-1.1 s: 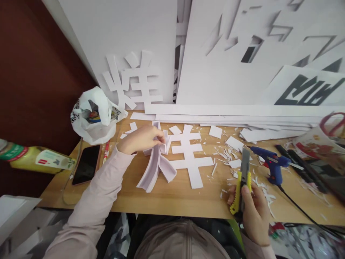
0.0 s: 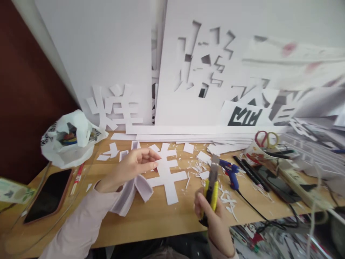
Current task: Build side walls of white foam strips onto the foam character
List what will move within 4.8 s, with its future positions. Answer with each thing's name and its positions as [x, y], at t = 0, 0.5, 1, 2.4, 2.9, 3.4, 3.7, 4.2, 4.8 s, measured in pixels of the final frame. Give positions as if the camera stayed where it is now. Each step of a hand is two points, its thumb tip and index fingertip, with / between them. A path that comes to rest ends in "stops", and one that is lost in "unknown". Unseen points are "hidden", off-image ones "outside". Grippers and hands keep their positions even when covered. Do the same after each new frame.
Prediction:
yellow utility knife: [211, 194] [215, 198] [205, 210] [199, 221] [203, 212] [197, 218] [204, 217] [202, 221] [203, 205]
small white foam strip: [161, 164] [190, 188] [187, 209] [183, 209] [186, 210] [179, 206] [184, 215] [182, 212] [186, 205]
right hand: [196, 192]/[196, 196] [196, 198]/[202, 198] [191, 212]/[191, 211] [194, 228]/[192, 213] [197, 218]/[195, 205] [194, 230]/[188, 213] [199, 226]/[194, 211] [202, 232]/[193, 213] [189, 210]/[189, 211]

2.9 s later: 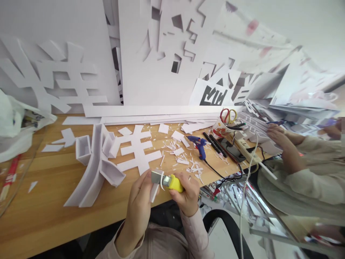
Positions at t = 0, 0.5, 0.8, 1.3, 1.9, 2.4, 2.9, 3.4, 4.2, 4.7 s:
yellow utility knife: [174, 183] [167, 189] [174, 187] [171, 190] [173, 176] [180, 185] [169, 196] [170, 195] [174, 191] [175, 190]
small white foam strip: [156, 185] [149, 182] [154, 189] [153, 187] [157, 180] [145, 177] [147, 177] [148, 180] [151, 182] [152, 182]
left hand: [153, 175]/[154, 181] [142, 171]/[146, 175] [147, 174]/[149, 175] [143, 178]/[144, 175] [155, 172]/[153, 187] [141, 171]/[137, 192] [140, 173]/[138, 194] [143, 174]/[144, 194] [146, 177]/[144, 203] [149, 178]/[147, 201]
right hand: [166, 189]/[167, 178] [163, 200]/[159, 187] [168, 195]/[166, 184] [170, 200]/[164, 186] [159, 184]/[160, 185] [169, 187]/[168, 187] [158, 204]/[172, 204] [158, 201]/[173, 204] [163, 198]/[175, 199] [166, 196]/[176, 196]

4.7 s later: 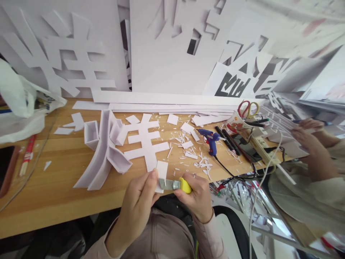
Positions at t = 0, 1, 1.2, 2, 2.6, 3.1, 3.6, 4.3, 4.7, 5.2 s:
yellow utility knife: [184, 185] [190, 184] [188, 182] [189, 179] [182, 199] [179, 195] [182, 196] [194, 183] [182, 198] [181, 185]
small white foam strip: [161, 176] [166, 186] [164, 186] [167, 188] [157, 178] [155, 177] [157, 176] [154, 180] [159, 179] [156, 178]
left hand: [157, 171]/[154, 194] [160, 180]/[160, 203] [157, 179]/[157, 201] [160, 182]/[158, 207] [150, 173]/[147, 196] [150, 171]/[145, 197] [151, 171]/[147, 196] [146, 173]/[145, 199] [150, 175]/[148, 203] [148, 172]/[148, 198]
right hand: [175, 191]/[183, 191] [180, 192]/[189, 192] [179, 191]/[185, 188] [180, 183]/[187, 185] [171, 209]/[184, 205] [168, 206]/[183, 202] [169, 205]/[184, 201] [184, 189]/[191, 191] [168, 207]/[185, 203] [172, 186]/[183, 188]

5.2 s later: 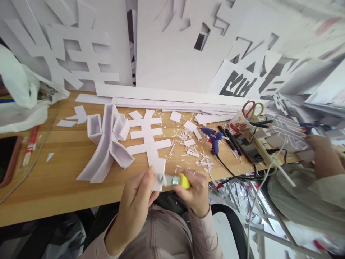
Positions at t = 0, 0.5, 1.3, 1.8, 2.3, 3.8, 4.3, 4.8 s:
yellow utility knife: [183, 181] [186, 186] [192, 178] [187, 177] [187, 185] [187, 182] [190, 177] [188, 158]
small white foam strip: [159, 174] [164, 175] [166, 184] [163, 180] [164, 179] [164, 180] [166, 181] [136, 163]
left hand: [152, 168]/[151, 193] [157, 170]/[157, 194] [159, 176]/[159, 197] [156, 171]/[155, 197] [160, 172]/[160, 197] [156, 176]/[154, 203] [160, 175]/[157, 199] [133, 163]/[146, 177]
right hand: [175, 183]/[185, 185] [175, 194]/[186, 192] [181, 186]/[189, 188] [176, 180]/[184, 182] [178, 191]/[188, 193] [177, 185]/[185, 184] [180, 177]/[191, 185] [182, 158]/[188, 153]

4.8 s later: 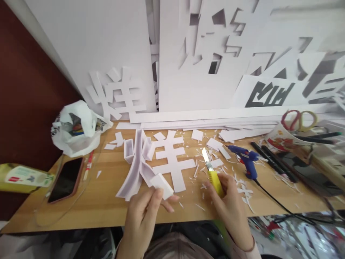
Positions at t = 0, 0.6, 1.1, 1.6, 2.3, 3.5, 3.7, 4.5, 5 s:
small white foam strip: [162, 186] [133, 153] [139, 145] [140, 139] [144, 147] [147, 149] [143, 148] [128, 149] [134, 149]
left hand: [160, 187]/[172, 202] [132, 154]/[132, 155] [141, 145]/[132, 156] [140, 143]/[142, 142] [140, 152]/[141, 156] [139, 153]/[140, 159] [140, 152]/[141, 157] [135, 154]/[135, 156] [125, 142]/[129, 141]
right hand: [208, 182]/[215, 176] [212, 178]/[215, 173] [211, 178]/[215, 172] [209, 179]/[214, 172] [207, 180]/[213, 173] [206, 180]/[214, 173] [208, 180]/[214, 173] [141, 147]/[145, 149] [142, 148]/[143, 153]

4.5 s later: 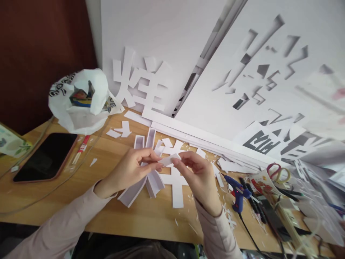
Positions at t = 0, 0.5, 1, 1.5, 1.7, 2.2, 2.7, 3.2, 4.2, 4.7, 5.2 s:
small white foam strip: [170, 160] [157, 154] [157, 156] [157, 156] [156, 157] [156, 159] [156, 156] [156, 155] [156, 161] stops
left hand: [163, 163]/[160, 164] [144, 140]/[146, 140] [148, 147]/[151, 147] [147, 146]/[152, 146] [147, 146]/[152, 146] [148, 149]/[152, 147] [146, 151]/[152, 148] [145, 151]/[152, 147] [131, 103]/[127, 99] unknown
right hand: [175, 159]/[175, 161] [160, 154]/[158, 158] [161, 152]/[161, 158] [158, 154]/[159, 157] [159, 154]/[157, 155] [159, 156]/[157, 154] [159, 158]/[158, 159] [156, 159]/[157, 160] [188, 191]/[178, 183] [188, 209]/[179, 213] [192, 206]/[184, 207]

